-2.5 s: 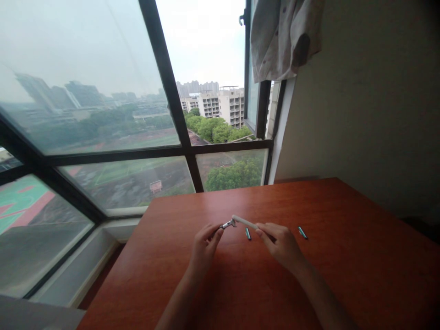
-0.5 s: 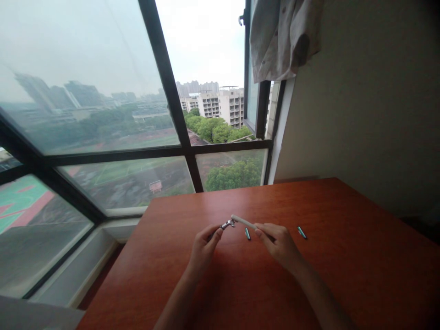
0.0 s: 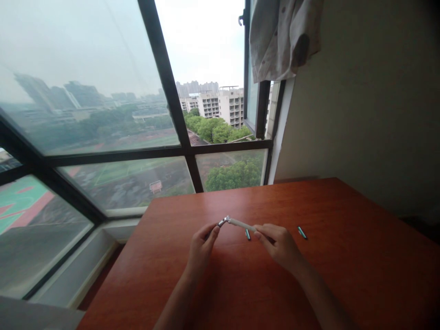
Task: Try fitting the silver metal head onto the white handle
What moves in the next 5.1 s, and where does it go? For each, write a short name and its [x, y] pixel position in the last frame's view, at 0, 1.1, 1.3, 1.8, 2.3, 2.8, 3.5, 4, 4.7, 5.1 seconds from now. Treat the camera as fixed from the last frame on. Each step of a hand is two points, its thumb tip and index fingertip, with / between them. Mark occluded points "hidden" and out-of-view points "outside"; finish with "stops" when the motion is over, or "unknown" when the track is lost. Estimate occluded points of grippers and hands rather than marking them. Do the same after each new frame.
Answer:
silver razor handle: [219, 225] [219, 225] [221, 226] [218, 224] [216, 223] [223, 229] [224, 231] stops
left hand: [220, 229]/[223, 224] [221, 230]/[224, 225] [222, 231]/[225, 226] [220, 229]/[222, 223] [219, 228]/[220, 223] [224, 233]/[228, 231] [224, 234]/[230, 235] [223, 233]/[229, 234] [225, 236]/[229, 233] [227, 236]/[230, 231]
right hand: [257, 234]/[251, 235] [256, 234]/[250, 236] [256, 232]/[250, 234] [251, 234]/[246, 237] [250, 233]/[247, 240] [256, 231]/[249, 239] [254, 234]/[244, 245] [255, 234]/[248, 246] [259, 233]/[252, 243] [259, 232]/[254, 234]

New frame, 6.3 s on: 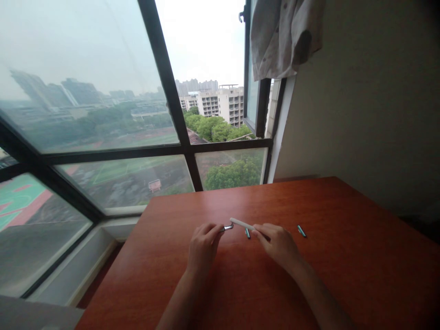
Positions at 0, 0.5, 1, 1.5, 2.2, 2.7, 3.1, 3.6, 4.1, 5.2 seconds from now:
silver razor handle: [224, 228] [224, 228] [217, 223] [218, 223] [219, 221] [221, 226] [220, 224] [219, 223] [225, 229] [222, 226]
right hand: [256, 231]/[251, 231] [255, 230]/[250, 235] [250, 231]/[242, 238] [250, 231]/[240, 237] [249, 231]/[242, 235] [251, 234]/[246, 232] [253, 234]/[248, 232] [253, 232]/[248, 231] [251, 233]/[246, 232] [256, 229]/[250, 226]

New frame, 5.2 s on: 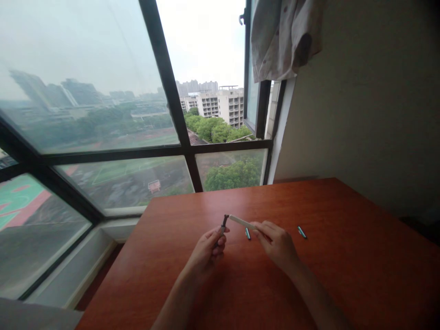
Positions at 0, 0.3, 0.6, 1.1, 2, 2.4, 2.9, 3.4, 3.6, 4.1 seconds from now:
right hand: [256, 230]/[251, 227] [254, 232]/[248, 230] [254, 232]/[248, 229] [257, 231]/[251, 227] [252, 231]/[248, 239] [251, 232]/[246, 236] [251, 234]/[244, 231] [256, 230]/[249, 229] [256, 233]/[250, 234] [253, 231]/[247, 239]

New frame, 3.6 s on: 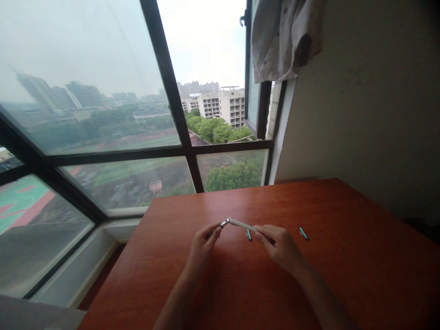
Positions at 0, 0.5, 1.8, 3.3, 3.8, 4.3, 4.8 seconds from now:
silver razor handle: [221, 226] [222, 227] [219, 226] [224, 227] [222, 227] [224, 229] [231, 234]
white toothbrush: [254, 229] [254, 230] [253, 229] [292, 232] [293, 236] stops
razor cartridge head: [249, 236] [249, 236] [249, 236] [249, 236] [249, 236] [249, 233] [250, 225]
left hand: [222, 230]/[225, 225] [223, 231]/[226, 227] [222, 230]/[223, 224] [226, 232]/[227, 227] [225, 230]/[227, 229] [226, 232]/[228, 229] [233, 237]/[235, 233]
right hand: [257, 234]/[251, 235] [254, 232]/[248, 240] [253, 229]/[249, 238] [289, 229]/[288, 231] [263, 237]/[259, 229] [254, 235]/[252, 236] [254, 232]/[248, 220]

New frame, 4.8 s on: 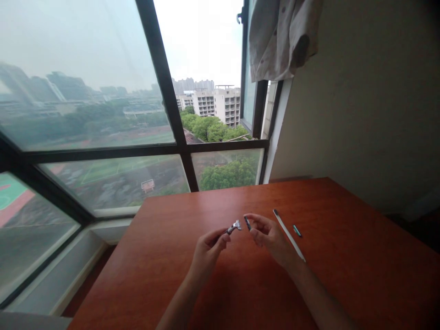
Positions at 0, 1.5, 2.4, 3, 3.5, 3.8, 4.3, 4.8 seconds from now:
silver razor handle: [228, 233] [231, 238] [231, 236] [232, 235] [232, 239] [238, 244] [269, 231] [280, 233]
razor cartridge head: [247, 224] [248, 228] [246, 228] [247, 225] [241, 216] [242, 218] [261, 209] [270, 214]
left hand: [229, 236]/[231, 232] [236, 242]/[239, 238] [234, 241]/[238, 236] [234, 241]/[238, 236] [234, 236]/[239, 235] [239, 239]/[247, 244] [237, 239]/[241, 241] [239, 242]/[242, 244]
right hand: [250, 231]/[244, 219] [252, 239]/[243, 222] [250, 238]/[242, 222] [251, 235]/[244, 220] [239, 233]/[234, 229] [239, 234]/[239, 239] [265, 220]/[264, 223] [276, 225]/[276, 227]

